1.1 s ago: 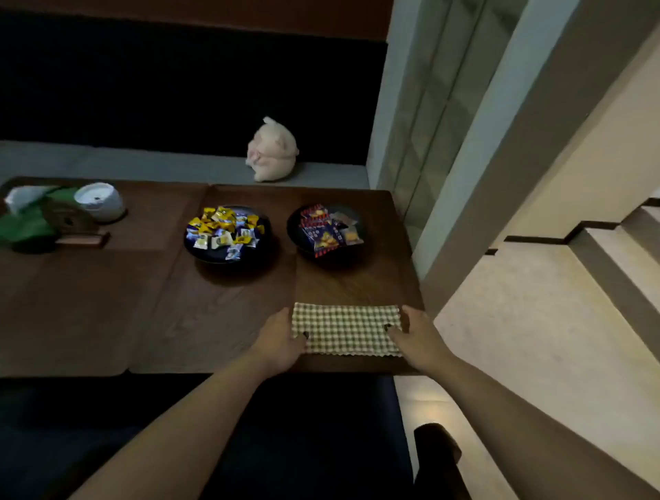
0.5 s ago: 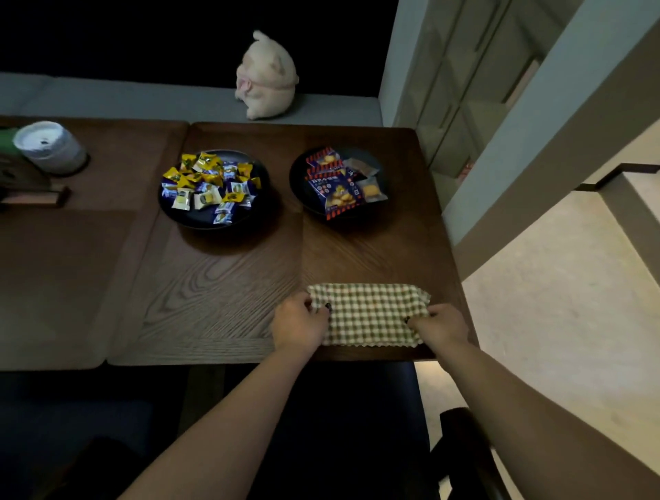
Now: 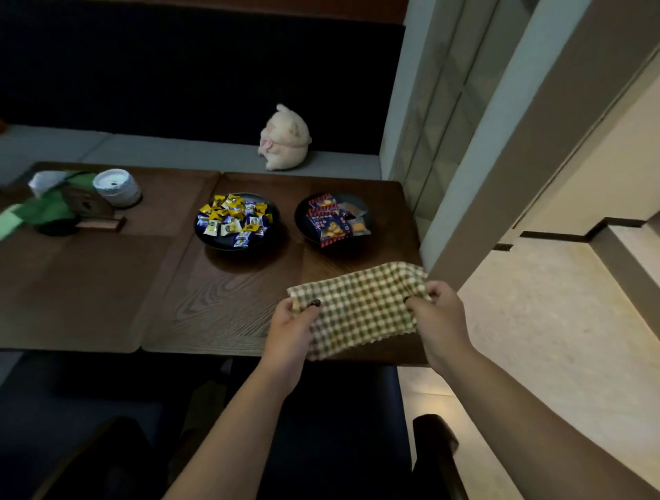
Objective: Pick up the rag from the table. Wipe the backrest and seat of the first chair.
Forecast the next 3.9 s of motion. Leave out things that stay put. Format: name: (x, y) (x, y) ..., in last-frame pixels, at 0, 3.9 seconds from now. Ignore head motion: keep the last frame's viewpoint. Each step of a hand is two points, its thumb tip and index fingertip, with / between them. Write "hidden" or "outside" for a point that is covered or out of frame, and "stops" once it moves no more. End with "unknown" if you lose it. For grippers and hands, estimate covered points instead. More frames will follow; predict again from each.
green and white checkered rag: (360, 307) (448, 454)
left hand: (318, 304)/(314, 295) (458, 484)/(450, 497)
right hand: (410, 298)/(409, 288) (444, 419)/(440, 437)

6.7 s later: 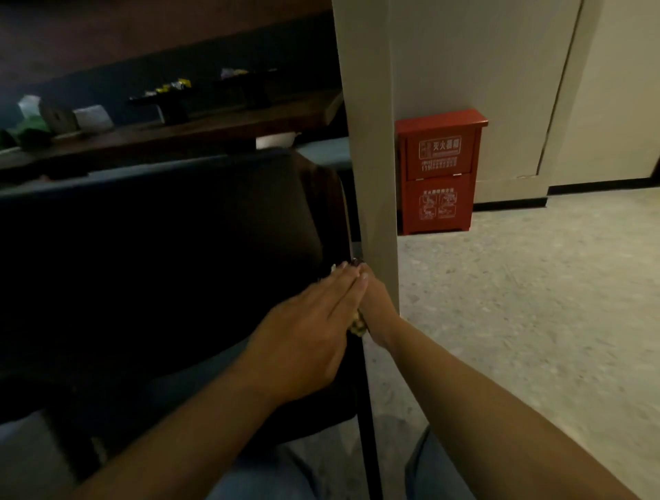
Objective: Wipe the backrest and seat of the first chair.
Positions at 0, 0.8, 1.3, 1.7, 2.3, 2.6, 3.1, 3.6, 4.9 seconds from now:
green and white checkered rag: (356, 318) (359, 279) (355, 240) (335, 186) (279, 146) (277, 145) (277, 139) (77, 146) (126, 164)
left hand: (334, 322)/(360, 272) (321, 372)/(319, 335) (321, 375)/(326, 343) (323, 378)/(328, 347) (321, 379)/(327, 346) (317, 376)/(324, 334) (155, 343)/(153, 275) outside outside
right hand: (355, 269)/(337, 275) (344, 292)/(346, 282) (351, 202)/(331, 212) (336, 179)/(327, 179) (277, 129)/(282, 153) (278, 131)/(286, 154) (277, 132)/(267, 153) (87, 119)/(69, 173) (56, 46)/(120, 133)

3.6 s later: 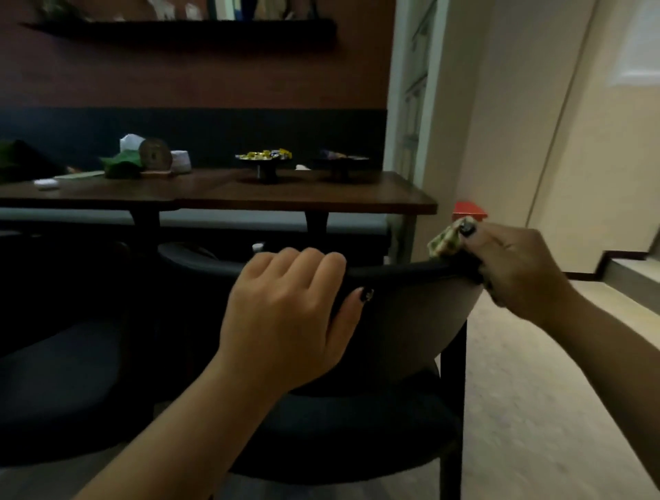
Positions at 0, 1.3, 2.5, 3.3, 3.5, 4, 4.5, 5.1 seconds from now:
green and white checkered rag: (452, 239) (468, 251) (468, 271) (312, 288) (241, 282) (165, 249) (157, 268) (163, 294)
left hand: (355, 279)/(330, 268) (353, 272)/(334, 267) (470, 285)/(462, 229) (304, 267)/(306, 256) (216, 250)/(235, 250) (161, 242)/(182, 245) (154, 279)/(167, 262) (167, 303)/(185, 284)
right hand: (461, 227)/(442, 252) (466, 195)/(452, 232) (434, 214)/(416, 217) (334, 223)/(331, 245) (282, 243)/(306, 275) (297, 247)/(329, 287) (294, 252)/(331, 290) (295, 242)/(334, 286)

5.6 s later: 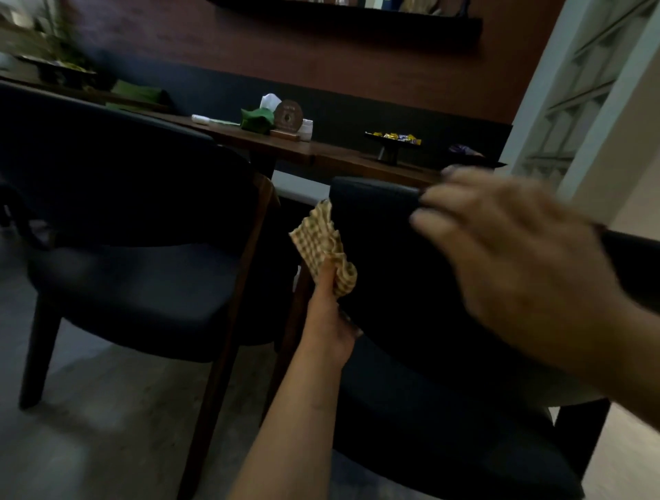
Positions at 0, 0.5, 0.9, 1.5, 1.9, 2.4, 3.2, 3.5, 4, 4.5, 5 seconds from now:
green and white checkered rag: (324, 245) (306, 272) (351, 179) (357, 176) (344, 208) (383, 198) (381, 297) (424, 236) (444, 251) (493, 230) (499, 249)
left hand: (339, 255)/(349, 257) (295, 289)/(334, 282) (286, 287)/(336, 281) (286, 286)/(352, 286) (284, 286)/(348, 285) (333, 278)/(366, 283) (325, 311)/(380, 318) (346, 313)/(385, 323) (366, 329)/(389, 321) (377, 330)/(403, 326) (377, 331)/(406, 330)
right hand: (442, 236)/(422, 210) (299, 290)/(301, 268) (324, 233)/(325, 213) (338, 233)/(339, 203) (327, 258)/(323, 231) (370, 251)/(360, 221) (374, 341)/(364, 306) (406, 285)/(393, 252) (431, 295)/(417, 262) (476, 279)/(461, 257) (477, 296)/(464, 272)

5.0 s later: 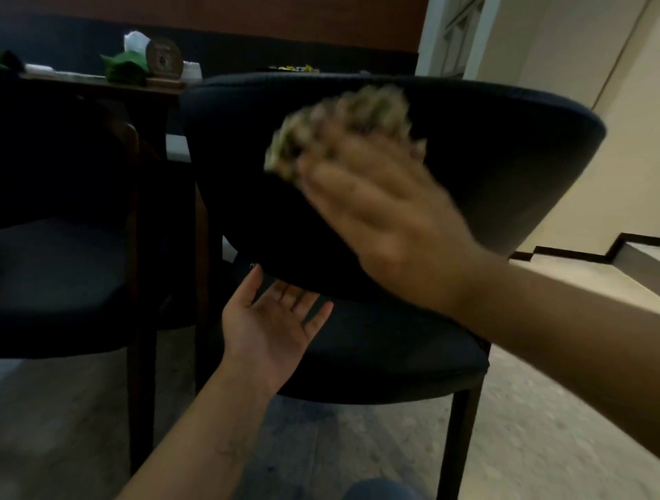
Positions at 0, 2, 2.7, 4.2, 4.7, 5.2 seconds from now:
green and white checkered rag: (342, 132) (471, 146) (532, 151) (500, 269) (529, 222) (395, 201)
left hand: (265, 263)/(305, 258) (330, 261)/(352, 262) (335, 254)/(355, 250) (331, 257)/(364, 253) (287, 265)/(316, 266) (348, 290)/(367, 273)
right hand: (333, 192)/(314, 168) (457, 186)/(440, 159) (509, 187)/(526, 147) (504, 274)/(536, 247) (537, 234)/(588, 190) (369, 239)/(378, 185)

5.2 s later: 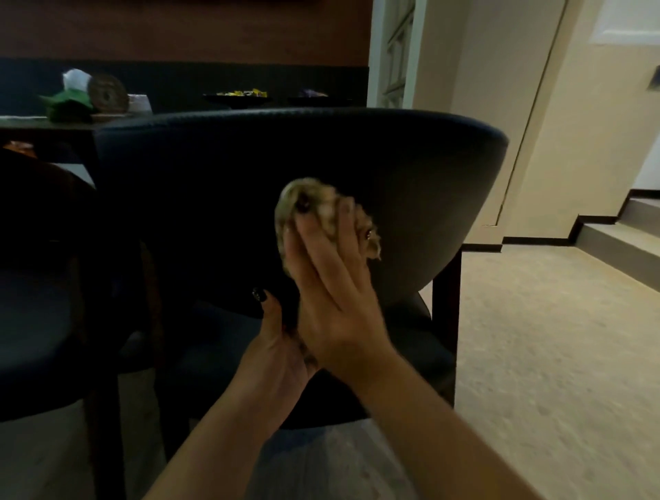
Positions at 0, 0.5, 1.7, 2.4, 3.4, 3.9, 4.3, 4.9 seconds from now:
green and white checkered rag: (322, 222) (320, 261) (200, 362) (328, 356) (437, 413) (154, 389) (203, 405) (253, 406)
left hand: (300, 312)/(319, 292) (248, 290)/(308, 289) (143, 413)/(161, 406) (271, 371)/(283, 372) (233, 375)/(251, 370) (115, 409)/(159, 408) (103, 423)/(130, 429) (183, 380)/(199, 377)
right hand: (302, 262)/(302, 209) (336, 282)/(309, 259) (210, 392)/(194, 361) (346, 392)/(329, 368) (441, 396)/(430, 392) (186, 407)/(157, 386) (225, 448)/(232, 438) (275, 436)/(271, 431)

